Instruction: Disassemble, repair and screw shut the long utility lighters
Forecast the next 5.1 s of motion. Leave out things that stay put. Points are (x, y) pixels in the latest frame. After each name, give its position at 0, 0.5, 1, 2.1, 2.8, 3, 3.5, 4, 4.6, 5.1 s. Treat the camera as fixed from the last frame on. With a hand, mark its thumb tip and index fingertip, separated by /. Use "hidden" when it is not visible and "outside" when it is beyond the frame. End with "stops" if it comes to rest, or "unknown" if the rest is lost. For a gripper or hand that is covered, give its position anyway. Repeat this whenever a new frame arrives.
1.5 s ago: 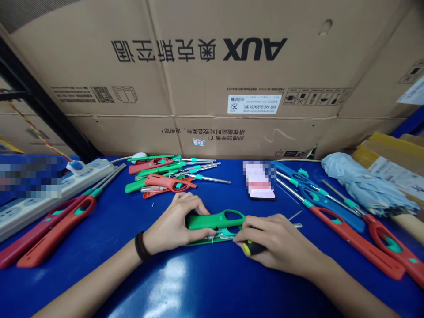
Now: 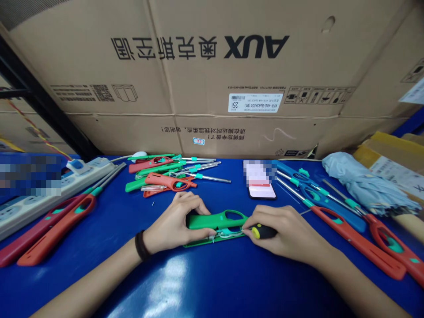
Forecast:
green utility lighter: (222, 236) (222, 236) (222, 235) (223, 233) (222, 233) (221, 232) (221, 230) (221, 228) stops
green lighter casing half: (217, 220) (216, 220) (216, 220) (215, 225) (215, 228) (216, 230) (216, 229) (216, 226) stops
black and yellow screwdriver: (264, 231) (257, 230) (264, 229) (268, 223) (264, 226) (265, 226) (265, 226) (262, 223) stops
left hand: (215, 235)/(206, 222) (215, 235)/(206, 221) (215, 235)/(206, 222) (213, 237)/(201, 225) (210, 249)/(200, 226) (211, 254)/(200, 229) (213, 246)/(200, 229) (212, 241)/(200, 225) (215, 243)/(202, 225) (213, 239)/(203, 227)
right hand: (251, 229)/(246, 233) (246, 232)/(242, 234) (255, 229)/(243, 226) (255, 225)/(246, 223) (250, 232)/(243, 225) (250, 232)/(243, 223) (249, 230)/(243, 224) (250, 228)/(242, 223) stops

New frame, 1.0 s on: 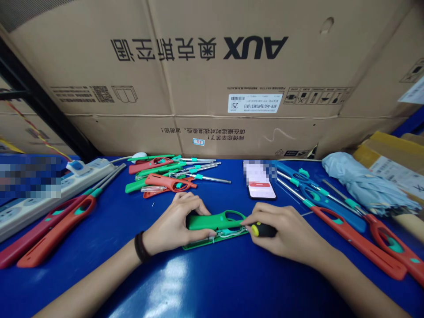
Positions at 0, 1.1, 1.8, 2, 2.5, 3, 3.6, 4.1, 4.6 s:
green utility lighter: (222, 236) (224, 233) (222, 234) (221, 233) (221, 231) stops
green lighter casing half: (216, 221) (216, 225) (216, 229) (216, 231) (216, 229) stops
left hand: (215, 235)/(206, 222) (214, 238)/(201, 226) (210, 249)/(200, 227) (211, 255)/(200, 229) (213, 247)/(200, 229) (212, 241)/(200, 226) (215, 243)/(202, 226) (214, 240)/(203, 228) (214, 239)/(205, 230)

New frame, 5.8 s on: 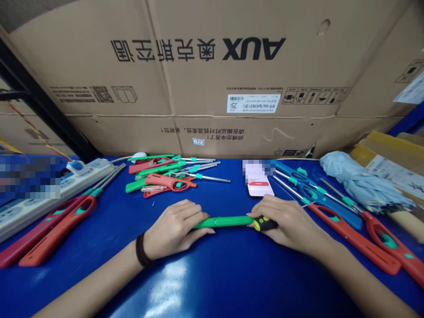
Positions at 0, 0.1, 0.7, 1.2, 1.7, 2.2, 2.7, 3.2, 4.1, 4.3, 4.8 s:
green utility lighter: (224, 222) (224, 222) (221, 216) (222, 218) (235, 230) (211, 212) (210, 211) (231, 224) (228, 232) (227, 233) (235, 213)
black and yellow screwdriver: (266, 224) (266, 226) (270, 219) (267, 222) (261, 235) (311, 219) (261, 213) stops
left hand: (213, 229)/(211, 222) (213, 230)/(210, 224) (210, 226)/(210, 202) (210, 231)/(207, 216) (238, 234)/(231, 229) (227, 215)/(226, 216) (236, 208)/(232, 217) (238, 219)/(235, 233) (236, 219)/(233, 243) (238, 219)/(232, 243) (245, 213)/(231, 232)
right hand: (260, 222)/(250, 220) (263, 221)/(251, 221) (252, 221)/(247, 215) (258, 219)/(249, 217) (251, 229)/(243, 226) (274, 202)/(285, 212) (248, 220)/(252, 211) (269, 182)/(259, 185) (251, 205)/(240, 201) (248, 204)/(240, 201) (254, 200)/(247, 192)

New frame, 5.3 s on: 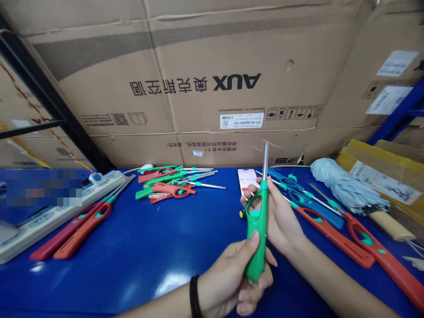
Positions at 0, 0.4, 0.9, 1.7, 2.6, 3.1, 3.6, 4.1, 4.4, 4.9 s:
green utility lighter: (259, 223) (243, 221) (230, 224) (217, 203) (200, 220) (214, 237) stops
small screw: (158, 209) (158, 209) (158, 209) (158, 209) hidden hidden (188, 226) (187, 228) stops
left hand: (263, 231)/(276, 259) (251, 232)/(257, 258) (236, 235)/(245, 269) (168, 194)/(164, 201) (176, 201)/(171, 205) (186, 219)/(182, 222) (187, 224)/(188, 225) (183, 227)/(192, 228) (181, 229)/(187, 231) (187, 228)/(186, 233)
right hand: (264, 174)/(258, 181) (247, 168)/(243, 174) (239, 171)/(236, 181) (233, 193)/(237, 191) (238, 201)/(242, 207) (258, 235)/(266, 238) (260, 207)/(270, 214) (244, 213)/(246, 212) stops

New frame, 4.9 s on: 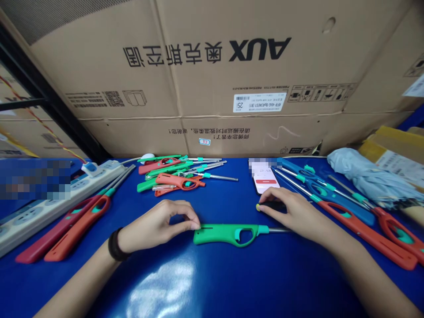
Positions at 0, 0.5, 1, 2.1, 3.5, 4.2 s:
green utility lighter: (233, 233) (233, 233) (239, 235) (254, 251) (252, 252) (265, 257)
black and yellow screwdriver: (272, 207) (274, 206) (273, 189) hidden hidden hidden
left hand: (200, 226)/(199, 232) (203, 231)/(204, 233) (201, 252)/(207, 228) (221, 257)/(228, 231) (222, 257)/(230, 232) (235, 260)/(239, 236)
right hand: (261, 208)/(262, 206) (261, 208)/(262, 206) (262, 201)/(259, 194) (229, 196)/(229, 184) (246, 195)/(224, 193) (257, 187)/(232, 195)

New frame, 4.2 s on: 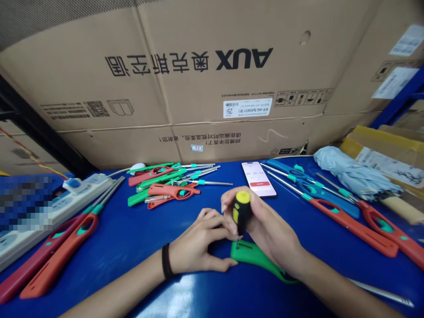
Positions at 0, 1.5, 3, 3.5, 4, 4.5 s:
black and yellow screwdriver: (242, 212) (247, 220) (251, 220) (252, 222) (251, 219) (238, 217)
right hand: (253, 196)/(229, 205) (242, 230)/(242, 209) (242, 233)/(247, 213) (252, 228)/(234, 207) (249, 216)/(227, 221) (240, 212)/(231, 208)

